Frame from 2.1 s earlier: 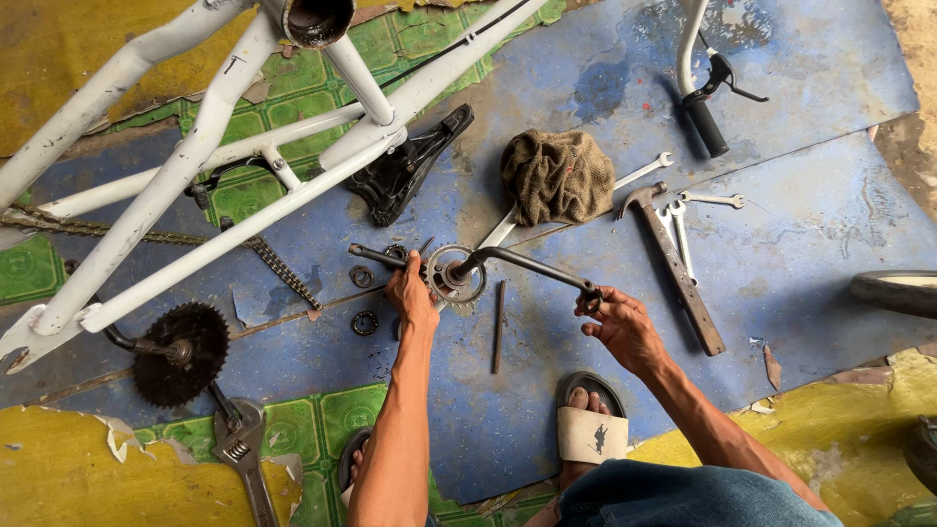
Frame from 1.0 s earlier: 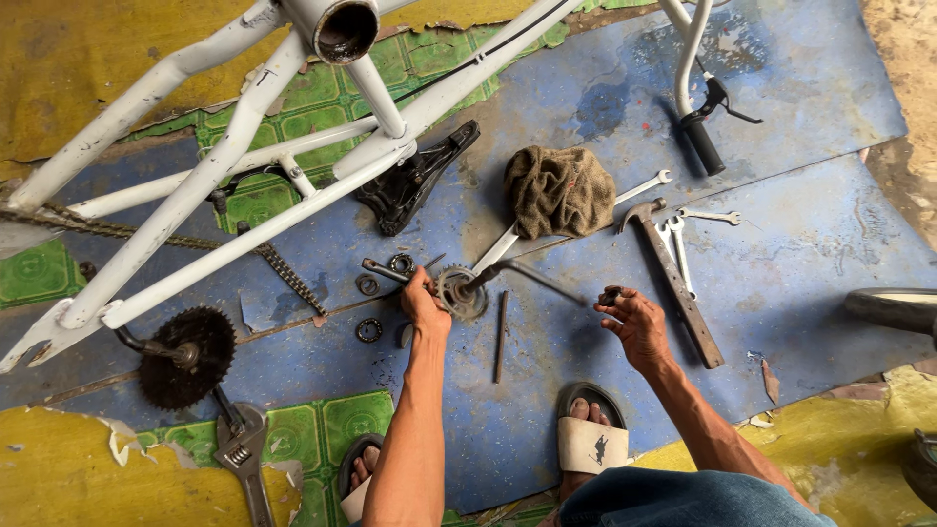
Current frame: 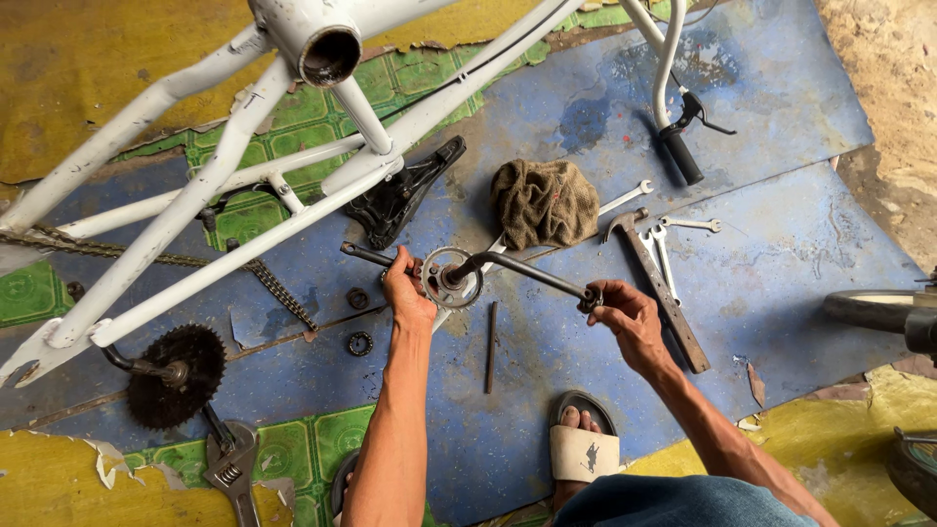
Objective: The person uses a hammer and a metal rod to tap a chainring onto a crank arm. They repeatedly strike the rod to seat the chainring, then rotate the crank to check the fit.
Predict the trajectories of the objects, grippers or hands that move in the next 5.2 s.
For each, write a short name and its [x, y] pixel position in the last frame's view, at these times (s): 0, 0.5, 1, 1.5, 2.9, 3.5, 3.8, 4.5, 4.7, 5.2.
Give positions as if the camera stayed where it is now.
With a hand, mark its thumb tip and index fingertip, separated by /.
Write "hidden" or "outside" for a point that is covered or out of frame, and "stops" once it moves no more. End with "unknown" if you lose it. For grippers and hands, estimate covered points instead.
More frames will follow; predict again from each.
one-piece crank with small silver chainring: [455, 275] [444, 222] [444, 212] [438, 229] [461, 248] [470, 255] stops
small dark threaded ring nut: [590, 299] [592, 198] [561, 162] [496, 197] [464, 248] [470, 256] [475, 250] stops
left hand: [397, 246]/[405, 266] [377, 207]/[391, 225] [371, 206]/[386, 223] [368, 216]/[383, 238] [410, 221]/[422, 240] [417, 223]/[428, 249] [422, 220]/[433, 248] stops
right hand: [595, 309]/[590, 291] [595, 212]/[591, 183] [567, 173]/[558, 151] [506, 214]/[496, 177] [486, 263]/[467, 232] [483, 268]/[472, 247] [487, 267]/[488, 246] [483, 265]/[502, 246] [488, 270]/[497, 238] [496, 269]/[495, 242]

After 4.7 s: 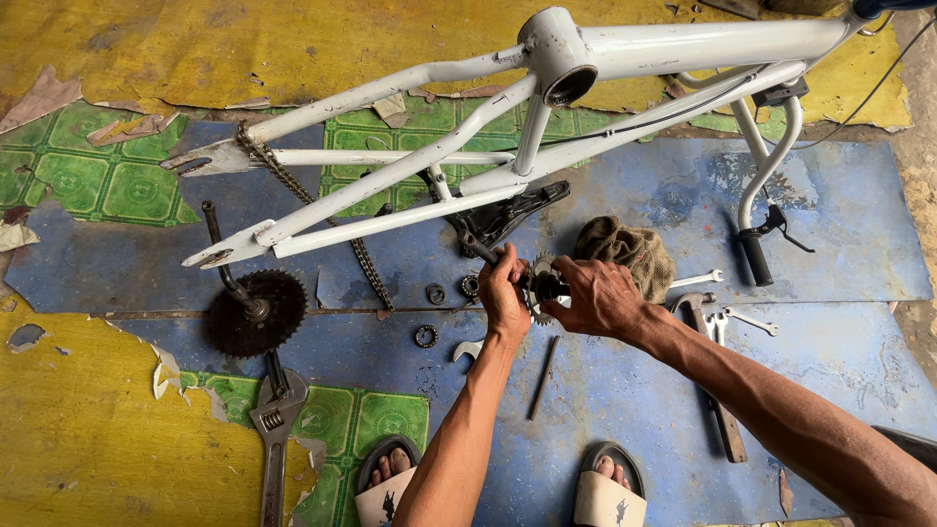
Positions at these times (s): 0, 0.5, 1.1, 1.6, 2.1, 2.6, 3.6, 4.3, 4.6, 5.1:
right hand: [550, 307]/[566, 280] [556, 308]/[563, 284] [555, 309]/[561, 283] [552, 307]/[561, 290] [550, 307]/[563, 291] [552, 306]/[570, 294] [549, 318]/[565, 279] [553, 309]/[580, 299] [548, 320]/[575, 291] [547, 307]/[571, 286]

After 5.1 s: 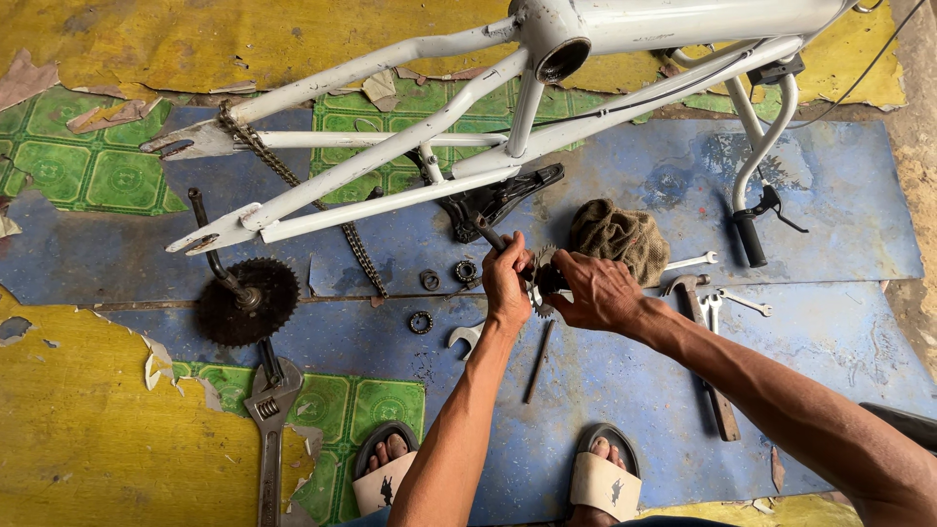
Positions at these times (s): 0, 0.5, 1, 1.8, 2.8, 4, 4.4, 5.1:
left hand: [517, 229]/[512, 258] [520, 229]/[513, 257] [521, 229]/[514, 255] [523, 231]/[516, 257] [531, 230]/[523, 257] [531, 227]/[522, 255] [535, 231]/[525, 260] [542, 234]/[532, 259]
right hand: [542, 292]/[566, 271] [553, 294]/[572, 279] [551, 293]/[571, 293] [560, 303]/[570, 278] [557, 304]/[572, 278] [560, 301]/[577, 285] [554, 300]/[585, 294] [552, 295]/[580, 300]

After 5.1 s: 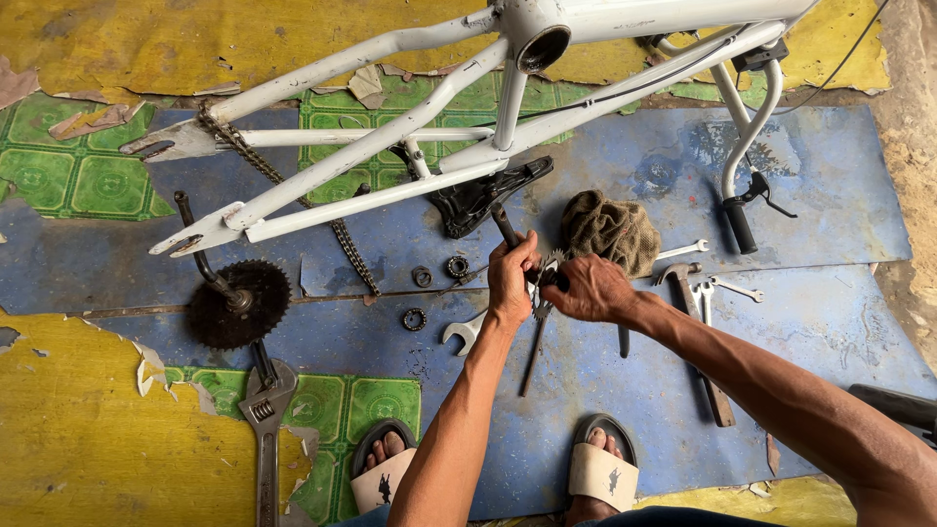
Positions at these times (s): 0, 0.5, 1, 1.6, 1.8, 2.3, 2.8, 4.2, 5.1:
one-piece crank with small silver chainring: [546, 277] [548, 279] [544, 280] [550, 307] [554, 320] [552, 348] stops
brown rag: [611, 230] [611, 230] [611, 230] [611, 230] [611, 230] [611, 230] [599, 235] [624, 260] [637, 264]
left hand: [533, 228]/[524, 253] [532, 227]/[522, 255] [531, 228]/[520, 256] [539, 244]/[527, 264] [559, 262]/[545, 273] [550, 290]/[550, 308] [544, 281]/[518, 263] [584, 237]/[595, 234] [647, 275]/[621, 249]
right hand: [546, 289]/[574, 293] [553, 306]/[567, 275] [550, 306]/[570, 286] [571, 296]/[586, 300] [580, 321]/[592, 312] [586, 318]/[600, 293] [619, 243]/[620, 249] [591, 303]/[585, 260] [583, 326]/[623, 231]

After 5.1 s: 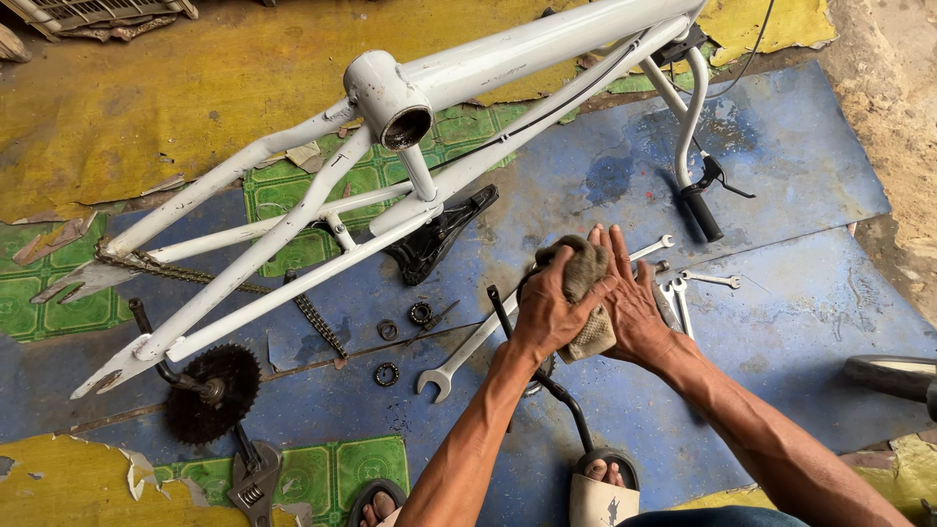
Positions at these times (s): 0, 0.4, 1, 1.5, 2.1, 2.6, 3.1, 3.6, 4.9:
brown rag: [581, 290] [553, 293] [615, 312] [591, 315] stops
claw hammer with wooden handle: [665, 310] [665, 310] [665, 310] [665, 310] [673, 329] [669, 328] [676, 320] [671, 310] [491, 347]
thin metal rod: [507, 402] [507, 402] [507, 402] [507, 402] [509, 398] [506, 399] [487, 355] [528, 335] hidden
left hand: [611, 285]/[585, 260] [543, 239]/[551, 245] [508, 292]/[502, 296] [504, 357]/[496, 351] [503, 370]/[493, 368] [501, 367]/[495, 370] [468, 338]/[460, 339] [509, 332]/[508, 332] [513, 376]/[511, 368]
right hand: [566, 341]/[584, 241] [575, 322]/[560, 262] [628, 290]/[632, 298] [637, 313]/[653, 322] [664, 341]/[689, 327] [667, 339]/[690, 330] [666, 338]/[678, 331] [651, 322]/[670, 320] [555, 362]/[494, 358]

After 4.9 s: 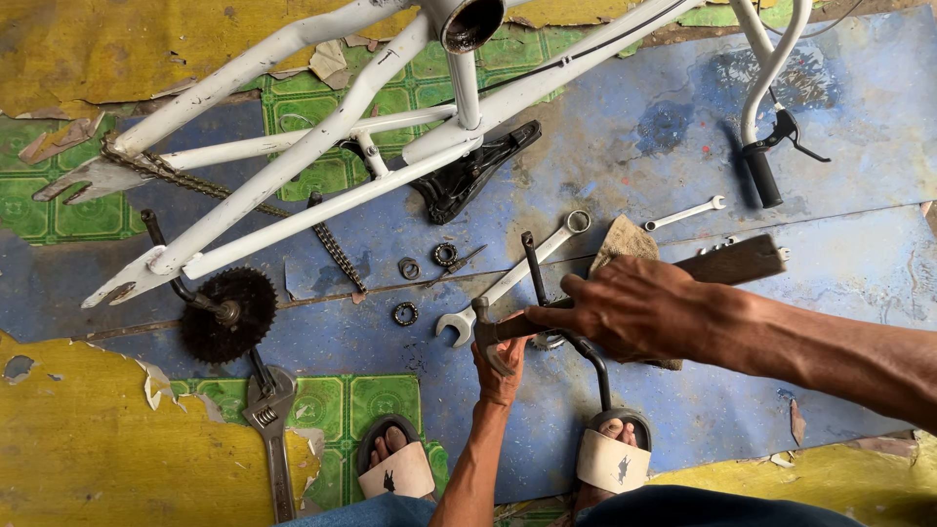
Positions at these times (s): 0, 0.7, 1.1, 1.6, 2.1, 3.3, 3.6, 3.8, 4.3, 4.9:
claw hammer with wooden handle: [600, 303] [565, 304] [518, 304] [562, 279] [655, 267] [571, 277] [515, 266] [528, 278] [570, 263] [659, 246]
left hand: [529, 326]/[527, 318] [524, 321]/[531, 319] [527, 324]/[527, 327] [534, 314]/[533, 314] [545, 306]/[550, 306] [555, 309]/[555, 307] [557, 310]/[559, 308] [558, 310]/[555, 303] [557, 306]/[557, 304] [565, 304]/[563, 300]
right hand: [583, 318]/[518, 308] [568, 317]/[508, 306] [557, 326]/[498, 304] [576, 332]/[536, 279] [618, 332]/[578, 275] [609, 323]/[578, 274] [627, 315]/[579, 276] [617, 322]/[579, 280] [612, 323]/[577, 258] [655, 324]/[638, 265]

